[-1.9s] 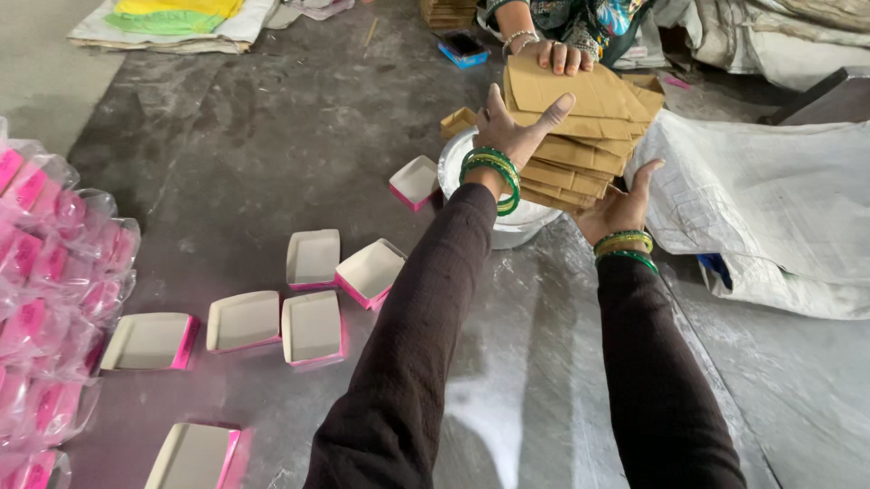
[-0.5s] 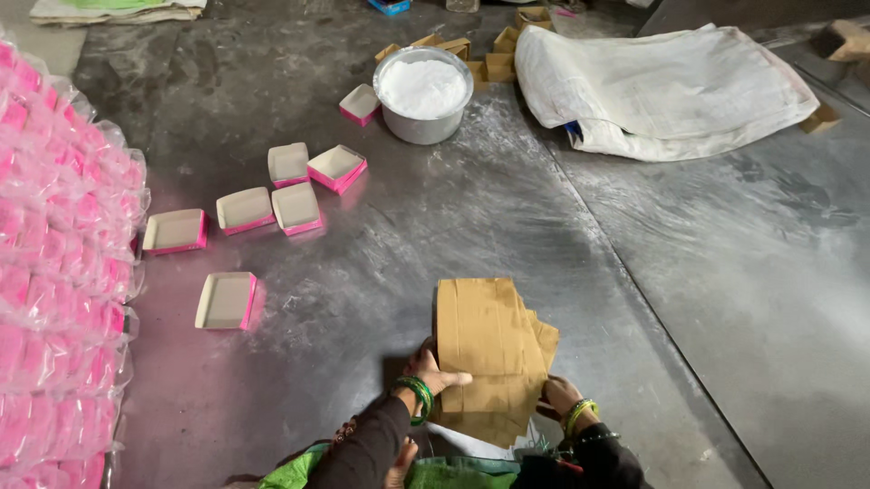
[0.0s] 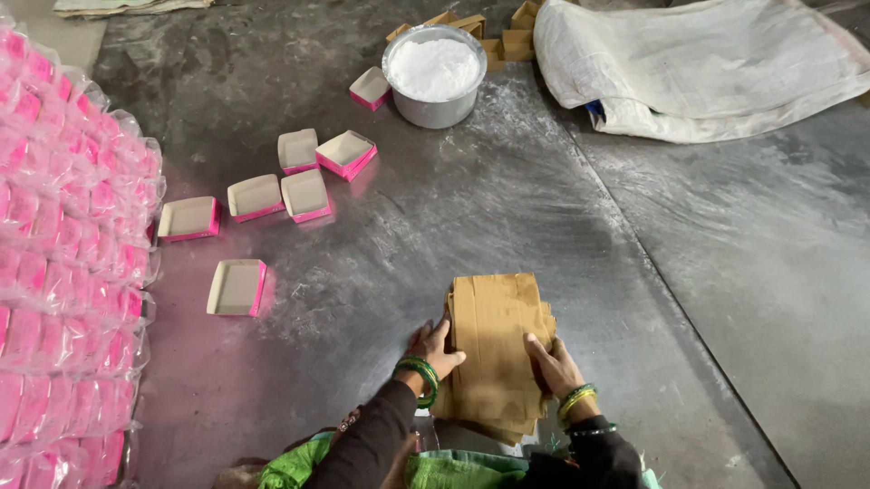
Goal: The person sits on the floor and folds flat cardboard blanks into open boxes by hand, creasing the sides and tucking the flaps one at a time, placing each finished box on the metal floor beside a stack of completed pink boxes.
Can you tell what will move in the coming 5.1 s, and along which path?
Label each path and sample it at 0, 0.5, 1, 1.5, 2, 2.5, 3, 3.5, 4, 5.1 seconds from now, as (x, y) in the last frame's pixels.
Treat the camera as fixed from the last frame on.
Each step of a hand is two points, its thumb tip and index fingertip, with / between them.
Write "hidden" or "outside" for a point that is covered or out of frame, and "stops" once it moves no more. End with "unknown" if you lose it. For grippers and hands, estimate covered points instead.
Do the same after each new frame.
stack of flat brown cardboard blanks: (496, 353) (494, 351) (493, 333) (491, 362) (507, 326) (488, 339) (481, 331) (478, 342) (471, 346) (460, 341)
left hand: (477, 349)/(443, 303) (490, 338)/(466, 337) (472, 372)/(462, 288) (448, 405)/(452, 305) (463, 362)/(462, 293) (446, 385)/(443, 295) (423, 303)/(443, 298) (417, 306)/(440, 298) (412, 291)/(446, 290) (388, 298)/(420, 288)
right hand: (520, 321)/(526, 332) (507, 339)/(507, 331) (501, 384)/(504, 350) (506, 420)/(538, 319) (511, 362)/(517, 333) (516, 398)/(545, 305) (546, 338)/(544, 301) (482, 397)/(516, 306) (469, 392)/(524, 298) (469, 383)/(499, 303)

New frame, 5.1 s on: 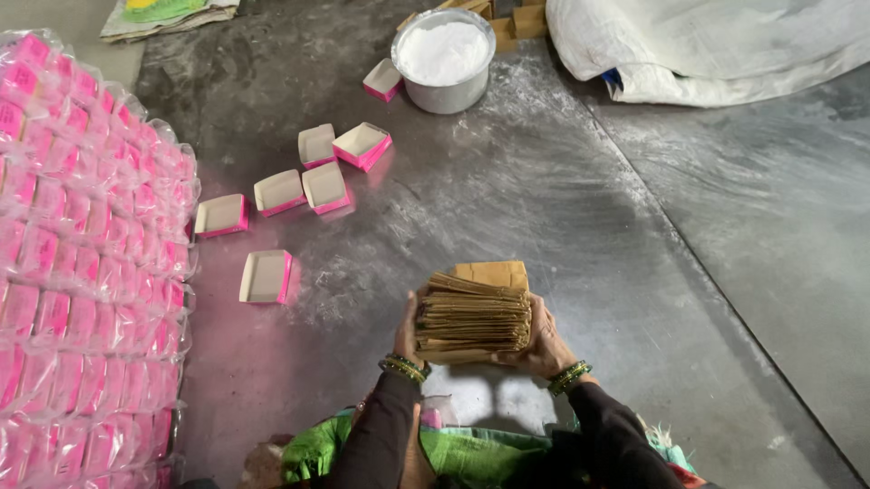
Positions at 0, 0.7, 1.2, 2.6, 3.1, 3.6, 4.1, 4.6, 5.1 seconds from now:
stack of flat brown cardboard blanks: (473, 319) (499, 316) (520, 328) (504, 324) (497, 331) (489, 318) (521, 292) (499, 317) (405, 288)
left hand: (401, 279)/(433, 269) (404, 281)/(426, 265) (457, 278)/(483, 272) (482, 283)/(467, 253) (476, 292)/(452, 258) (423, 282)/(428, 264) (471, 324)/(463, 256) (489, 362)/(457, 284) (395, 299)/(375, 297)
right hand: (483, 360)/(511, 280) (492, 361)/(488, 273) (596, 284)/(589, 252) (515, 386)/(527, 281) (504, 389)/(513, 285) (509, 357)/(525, 297) (534, 331)/(548, 283) (495, 354)/(520, 275) (521, 308)/(558, 280)

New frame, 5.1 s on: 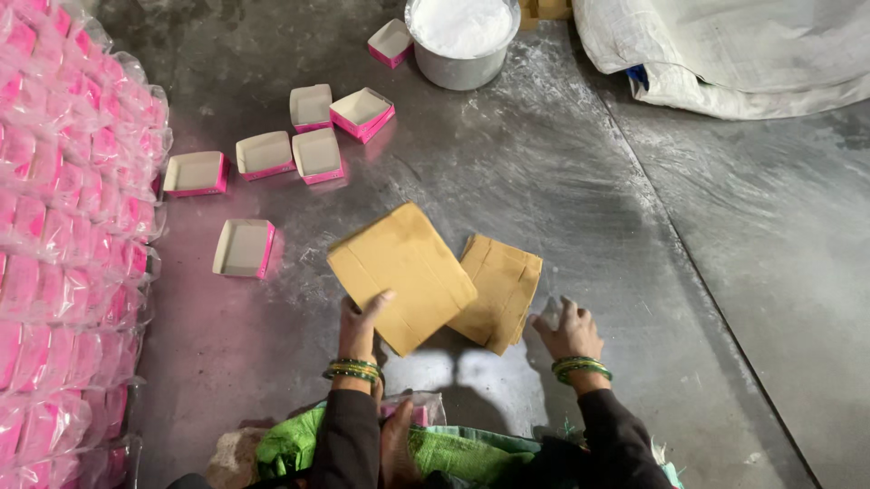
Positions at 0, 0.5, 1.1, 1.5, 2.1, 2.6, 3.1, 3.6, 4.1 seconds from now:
stack of flat brown cardboard blanks: (402, 277) (371, 287) (365, 290) (368, 298) (353, 300) (356, 298) (467, 294) (464, 296) (461, 288)
creased brown cardboard blanks: (498, 292) (478, 284) (484, 275) (483, 281) (473, 282) (466, 280) (633, 316) (583, 311) (582, 304)
left hand: (392, 288)/(367, 283) (354, 285)/(345, 303) (350, 291)/(355, 308) (358, 297)/(351, 314) (340, 303)/(344, 312) (345, 302)/(344, 322) (449, 284)/(451, 287) (448, 278)/(423, 257) (429, 325)/(425, 267)
right hand: (522, 309)/(562, 282) (469, 303)/(550, 279) (508, 265)/(519, 268) (501, 274)/(509, 277) (474, 288)/(549, 279) (482, 268)/(505, 271) (639, 322)/(642, 320) (582, 313)/(583, 300) (587, 302)/(584, 284)

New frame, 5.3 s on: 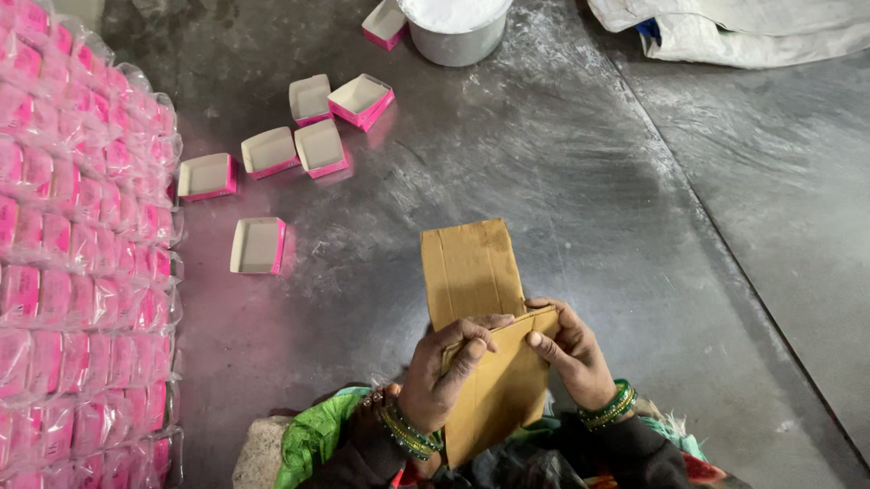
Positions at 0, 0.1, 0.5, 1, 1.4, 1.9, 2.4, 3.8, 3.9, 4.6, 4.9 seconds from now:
creased brown cardboard blanks: (498, 380) (507, 370) (483, 303) (469, 313) (485, 360) (491, 337) (510, 352) (517, 359) (521, 366) (500, 364) (486, 379)
left hand: (482, 341)/(492, 338) (500, 355)/(506, 334) (472, 309)/(480, 287) (455, 315)/(462, 298) (485, 361)/(487, 341) (467, 308)/(477, 314) (471, 324)/(482, 321) (482, 328)/(482, 315) (485, 347)/(489, 340) (477, 321)/(474, 317) (457, 308)/(468, 309)
right hand: (537, 338)/(531, 307) (548, 335)/(544, 310) (513, 332)/(569, 268) (479, 329)/(497, 267) (526, 325)/(521, 291) (530, 324)/(532, 296) (534, 342)/(523, 331) (533, 332)/(519, 333) (530, 333)/(521, 336) (557, 322)/(547, 304) (539, 351)/(539, 349)

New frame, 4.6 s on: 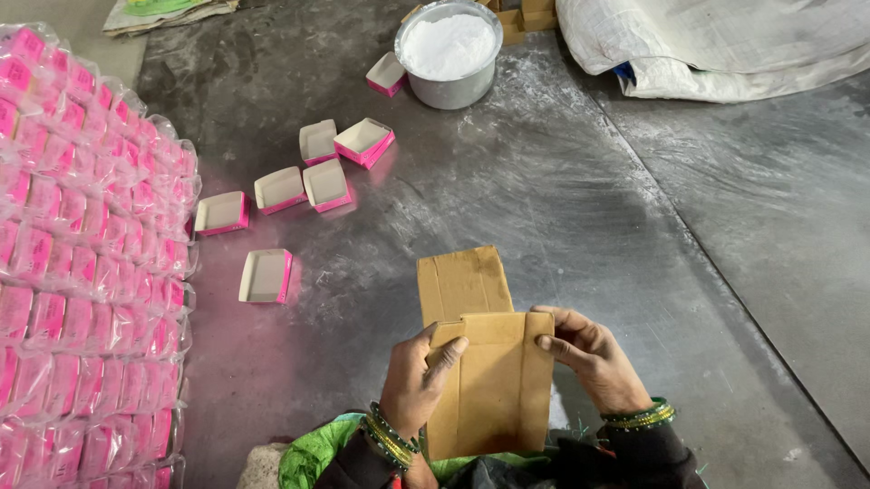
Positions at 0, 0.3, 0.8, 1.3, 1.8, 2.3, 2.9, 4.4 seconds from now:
creased brown cardboard blanks: (489, 383) (475, 397) (489, 384) (512, 314) (463, 322) (484, 387) (485, 386) (521, 427)
left hand: (464, 339)/(464, 336) (446, 326)/(458, 329) (470, 338)/(473, 340) (402, 314)/(439, 312) (424, 328)/(437, 319) (458, 346)/(462, 342) (467, 355)/(467, 362) (471, 398)/(480, 391)
right hand: (545, 341)/(535, 325) (526, 369)/(526, 366) (508, 369)/(508, 353) (560, 320)/(562, 315) (519, 343)/(510, 329) (529, 350)/(523, 336) (544, 338)/(521, 318) (523, 358)/(517, 351)

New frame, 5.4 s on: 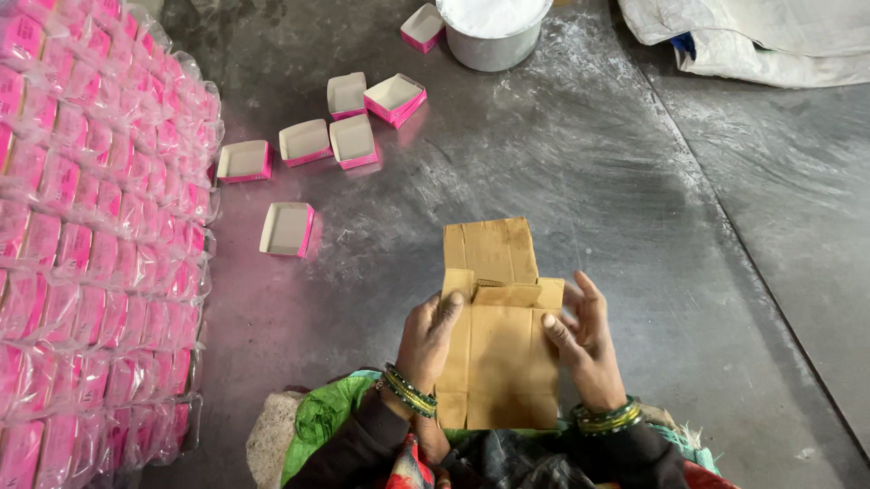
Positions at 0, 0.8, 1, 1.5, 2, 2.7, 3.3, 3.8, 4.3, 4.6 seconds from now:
creased brown cardboard blanks: (499, 353) (515, 366) (509, 370) (351, 302) stops
creased brown cardboard blanks: hidden hidden hidden (493, 269) (493, 269) (495, 268) (504, 237) (522, 284) (499, 300) (446, 282)
left hand: (459, 293)/(469, 305) (483, 320)/(487, 318) (476, 323)/(461, 349) (327, 264)/(301, 275) (471, 288)/(445, 271) (481, 291)/(449, 276) (457, 271)/(451, 256) (471, 303)/(464, 280) (478, 341)/(486, 310) (435, 287)/(445, 280)
right hand: (550, 320)/(568, 288) (540, 321)/(531, 317) (546, 315)/(526, 324) (522, 309)/(538, 281) (504, 299)/(537, 270) (503, 299)/(539, 270) (543, 309)/(572, 271) (547, 296)/(551, 274) (528, 314)/(551, 270) (481, 358)/(493, 312)

